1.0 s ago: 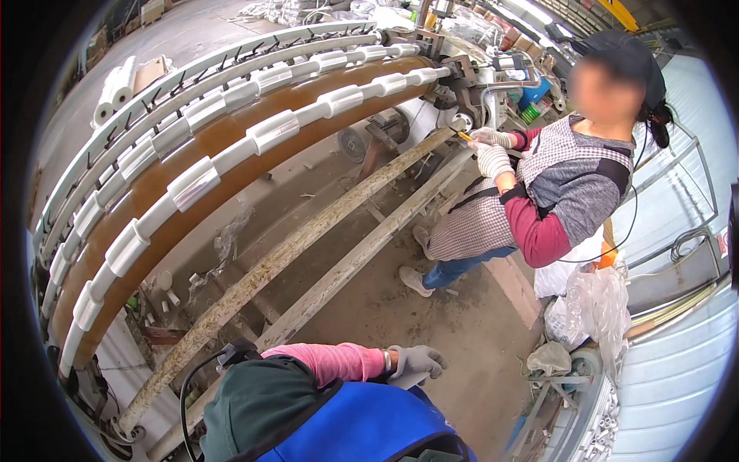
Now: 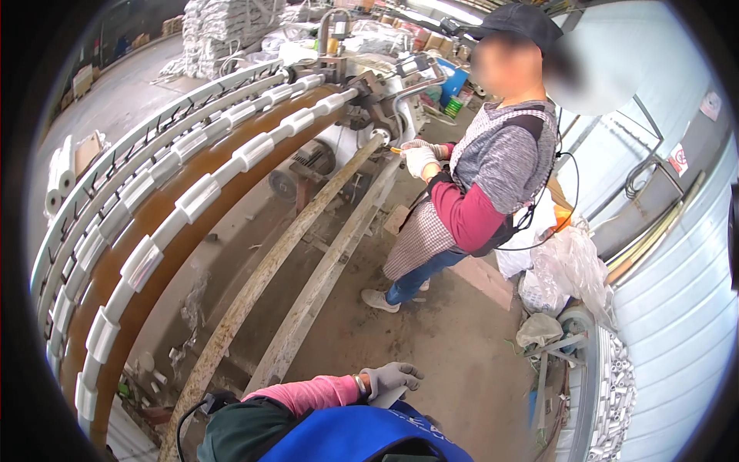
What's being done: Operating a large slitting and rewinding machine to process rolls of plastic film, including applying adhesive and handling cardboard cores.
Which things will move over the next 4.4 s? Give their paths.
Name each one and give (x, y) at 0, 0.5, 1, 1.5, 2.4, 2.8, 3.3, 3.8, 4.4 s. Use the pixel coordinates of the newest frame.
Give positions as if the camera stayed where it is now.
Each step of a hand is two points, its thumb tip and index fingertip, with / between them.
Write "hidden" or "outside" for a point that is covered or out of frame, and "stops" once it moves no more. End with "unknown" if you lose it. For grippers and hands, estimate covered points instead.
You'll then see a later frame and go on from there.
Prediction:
short grey cardboard core: (389, 396) (386, 394) (387, 397) (386, 400) (383, 421) (406, 444) outside outside outside
left hand: (416, 387)/(422, 379) (412, 386)/(419, 379) (415, 388)/(421, 380) (415, 393)/(419, 385) (414, 416)/(418, 411) (436, 438)/(435, 434) outside outside outside
right hand: (414, 422)/(412, 419) (413, 417)/(409, 417) (414, 423)/(412, 418) (412, 423)/(409, 422) (403, 447)/(401, 449) (407, 458)/(402, 457) outside outside outside

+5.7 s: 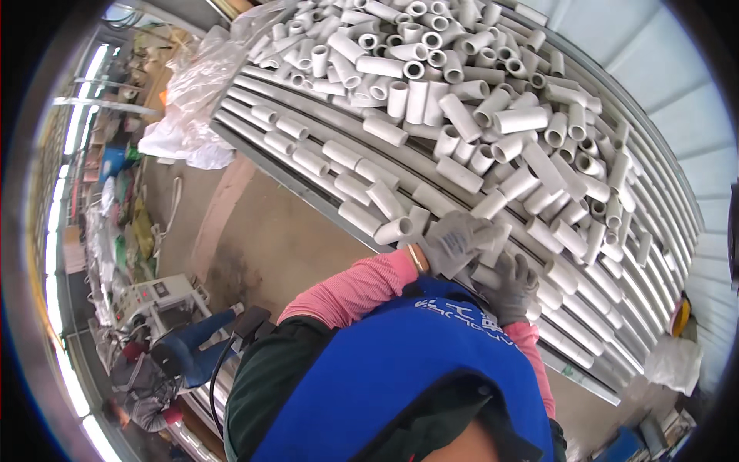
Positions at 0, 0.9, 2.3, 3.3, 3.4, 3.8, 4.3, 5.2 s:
left hand: (482, 253)/(500, 229) (395, 168)/(393, 159) (359, 124)/(358, 129) (386, 134)/(378, 127) (391, 140)/(383, 130) (416, 147)/(400, 124) (424, 161)/(427, 134) (437, 199)/(423, 208)
right hand: (481, 288)/(505, 257) (450, 177)/(456, 154) (439, 148)/(443, 154) (438, 153)/(438, 166) (448, 161)/(448, 172) (436, 164)/(441, 167) (470, 196)/(486, 183) (527, 290)/(541, 262)

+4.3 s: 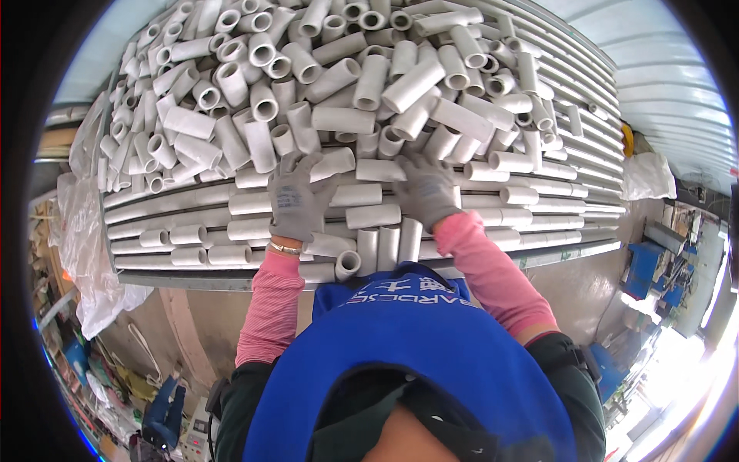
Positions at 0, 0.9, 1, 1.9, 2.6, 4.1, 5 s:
bunch of grey cardboard cores: (445, 129) (445, 129) (445, 129) (457, 122) (444, 101) (469, 103) (469, 103)
short grey cardboard core: (486, 172) (486, 172) (486, 172) hidden hidden (525, 186) (552, 200)
left hand: (332, 180)/(318, 151) (370, 210)/(361, 224) (365, 210)/(345, 220) (442, 148)/(408, 123) (363, 81)/(349, 80) (383, 175)/(379, 141) (401, 176)/(404, 148)
right hand: (396, 182)/(403, 158) (498, 229)/(494, 196) (494, 203)/(496, 167) (472, 145)/(491, 109) (497, 91)/(501, 71) (535, 183)/(535, 181) (560, 189)/(560, 188)

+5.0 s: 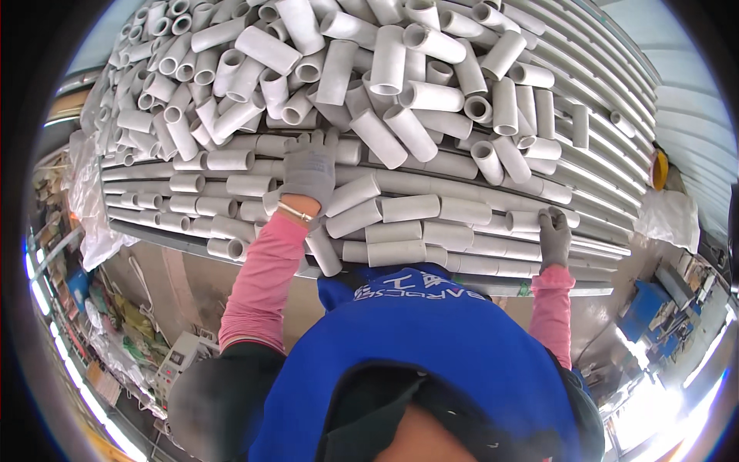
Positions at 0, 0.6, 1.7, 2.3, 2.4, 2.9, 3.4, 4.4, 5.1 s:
short grey cardboard core: (487, 163) (506, 157) hidden hidden hidden hidden hidden hidden hidden
short grey cardboard core: (512, 159) (529, 155) hidden hidden hidden hidden hidden hidden hidden
left hand: (319, 164)/(330, 133) (387, 149)/(363, 132) (324, 225)/(327, 211) (388, 232)/(379, 210) (429, 232)/(414, 215) (431, 266)/(425, 249) (330, 373)/(326, 362) (340, 447)/(338, 443) (375, 460)/(373, 458)
right hand: (542, 210)/(546, 208) (482, 176)/(498, 157) (563, 190)/(570, 196) (571, 201)/(574, 202) (573, 197)/(574, 200) (493, 217)/(510, 197) (301, 330)/(287, 322) (311, 440)/(310, 440) outside

